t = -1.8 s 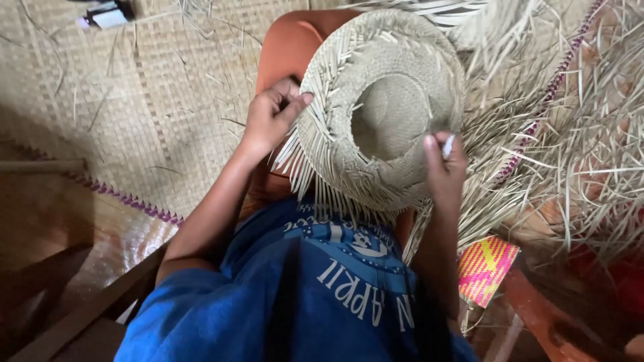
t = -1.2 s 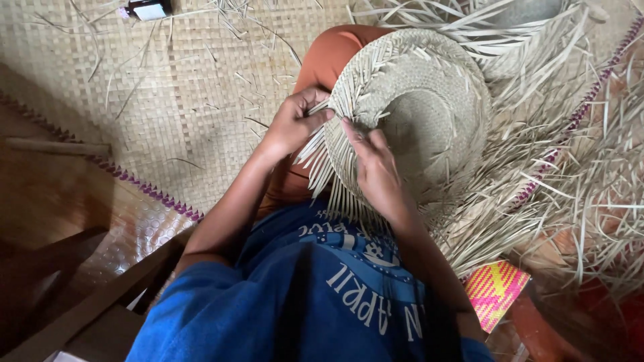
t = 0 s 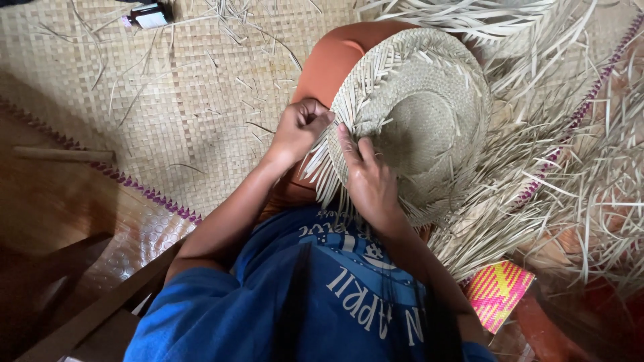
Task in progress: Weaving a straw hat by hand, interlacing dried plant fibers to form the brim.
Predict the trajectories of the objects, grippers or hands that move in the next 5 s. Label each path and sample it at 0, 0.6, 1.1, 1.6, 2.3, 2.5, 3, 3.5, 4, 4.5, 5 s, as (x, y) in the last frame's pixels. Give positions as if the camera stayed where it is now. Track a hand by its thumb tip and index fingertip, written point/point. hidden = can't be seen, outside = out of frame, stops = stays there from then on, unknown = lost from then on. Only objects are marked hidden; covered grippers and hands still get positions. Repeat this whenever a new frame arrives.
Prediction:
right hand: (357, 162)/(341, 126) (357, 150)/(342, 125) (352, 149)/(342, 127) (368, 159)/(346, 126) (354, 150)/(342, 125) (355, 151)/(343, 130) (360, 149)/(345, 127) (380, 158)/(356, 131) (378, 151)/(355, 127) (361, 144)/(348, 124) (356, 145)/(346, 128)

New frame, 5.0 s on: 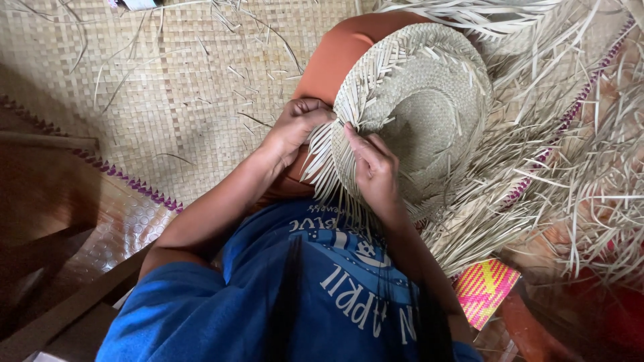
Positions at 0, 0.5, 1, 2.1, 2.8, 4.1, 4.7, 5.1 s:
partly woven straw hat with fringed brim: (412, 121) (415, 131) (412, 127) (414, 119) (412, 121) (421, 137) (411, 124) (408, 125)
left hand: (333, 115)/(330, 121) (332, 118)/(332, 122) (341, 121)/(335, 124) (334, 128)/(332, 121) (321, 127)/(327, 127) (334, 134)/(336, 138) (322, 126)/(327, 128) (321, 131)/(321, 128)
right hand: (355, 144)/(345, 127) (357, 148)/(345, 125) (355, 149)/(343, 125) (369, 149)/(340, 122) (363, 144)/(335, 127) (351, 144)/(340, 124) (342, 140)/(343, 129) (344, 140)/(343, 128)

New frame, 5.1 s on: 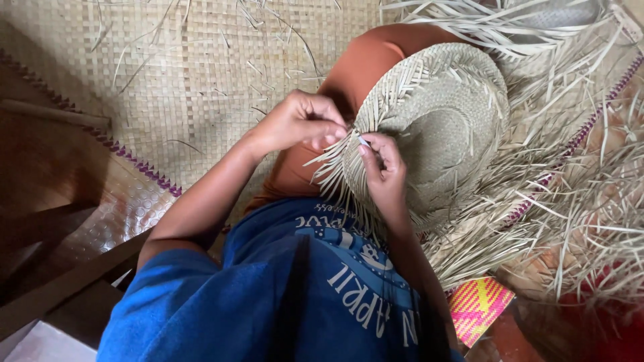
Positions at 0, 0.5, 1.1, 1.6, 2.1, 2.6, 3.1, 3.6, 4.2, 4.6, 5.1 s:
left hand: (340, 135)/(340, 132) (339, 134)/(340, 123) (343, 129)/(347, 124) (346, 133)/(355, 128) (348, 133)/(349, 107) (353, 116)/(349, 114) (347, 115)/(344, 125) (344, 122)/(341, 122) (348, 131)/(349, 122) (349, 136)/(353, 121) (350, 133)/(350, 130)
right hand: (361, 146)/(361, 135) (358, 149)/(358, 136) (357, 149)/(357, 136) (355, 151)/(356, 137) (359, 157)/(352, 140) (369, 168)/(355, 144) (382, 182)/(364, 156) (388, 181)/(378, 153) (376, 162)/(361, 133) stops

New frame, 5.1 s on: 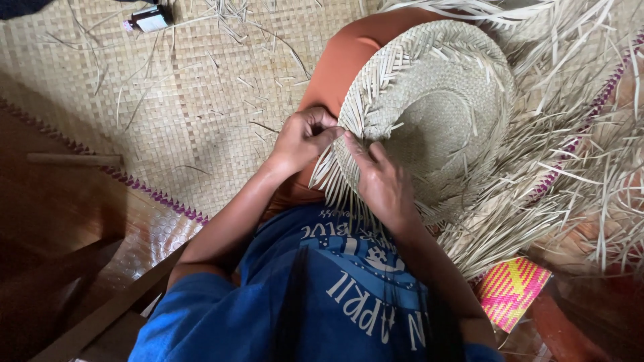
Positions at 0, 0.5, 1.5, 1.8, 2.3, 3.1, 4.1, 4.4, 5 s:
partly woven straw hat with fringed brim: (427, 122) (426, 122) (427, 125) (426, 127) (424, 126) (423, 128) stops
left hand: (338, 135)/(338, 132) (340, 136)/(335, 132) (339, 120)/(339, 125) (342, 136)/(341, 123) (337, 129)/(336, 120) (344, 128)/(341, 119) (339, 134)/(338, 121) (339, 138)/(338, 125) (337, 132)/(335, 117)
right hand: (368, 163)/(346, 133) (366, 159)/(345, 134) (362, 161)/(342, 135) (361, 161)/(345, 136) (360, 157)/(348, 136) (358, 158)/(347, 138) (366, 158)/(347, 137) (363, 158)/(343, 146) (357, 154)/(343, 138)

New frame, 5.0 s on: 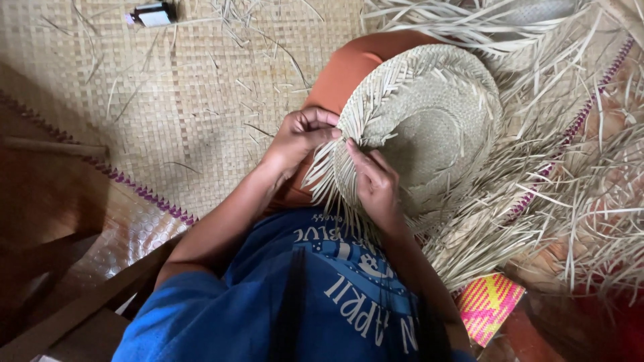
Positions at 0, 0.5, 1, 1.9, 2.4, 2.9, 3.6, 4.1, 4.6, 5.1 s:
left hand: (341, 136)/(340, 122) (340, 134)/(338, 121) (342, 141)/(338, 119) (338, 137)/(336, 121) (339, 135)/(335, 120) (337, 132)/(337, 117) (345, 141)/(343, 122) (341, 149)/(343, 130) (333, 141)/(341, 140) (335, 152)/(332, 145)

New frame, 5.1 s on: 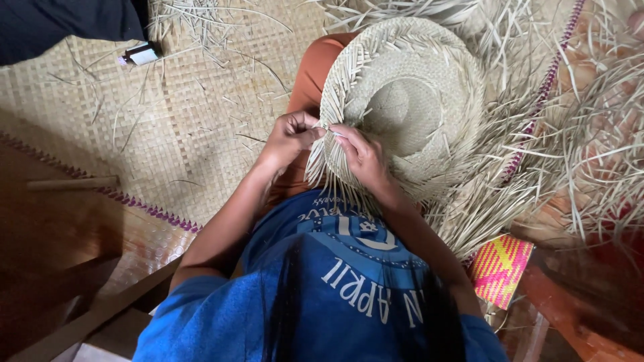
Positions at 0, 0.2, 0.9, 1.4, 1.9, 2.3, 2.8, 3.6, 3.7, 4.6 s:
partly woven straw hat with fringed brim: (402, 110) (407, 106) (412, 105) (424, 105) (428, 103) (416, 111) (422, 109) (418, 97) (408, 104) (409, 102)
left hand: (324, 134)/(321, 129) (324, 139)/(321, 134) (320, 189)/(326, 192) (320, 155)/(331, 151) (328, 144)/(326, 140) (316, 147)/(315, 139) (325, 146)/(324, 140) (323, 142)/(320, 134) (317, 140)/(315, 128) (316, 135)/(309, 122)
right hand: (339, 137)/(332, 129) (336, 141)/(329, 135) (332, 140)/(324, 137) (347, 153)/(344, 144) (353, 154)/(354, 144) (351, 157)/(351, 148) (351, 159)/(350, 143) (344, 151)/(339, 139) (333, 149)/(329, 140) (328, 143)/(325, 139)

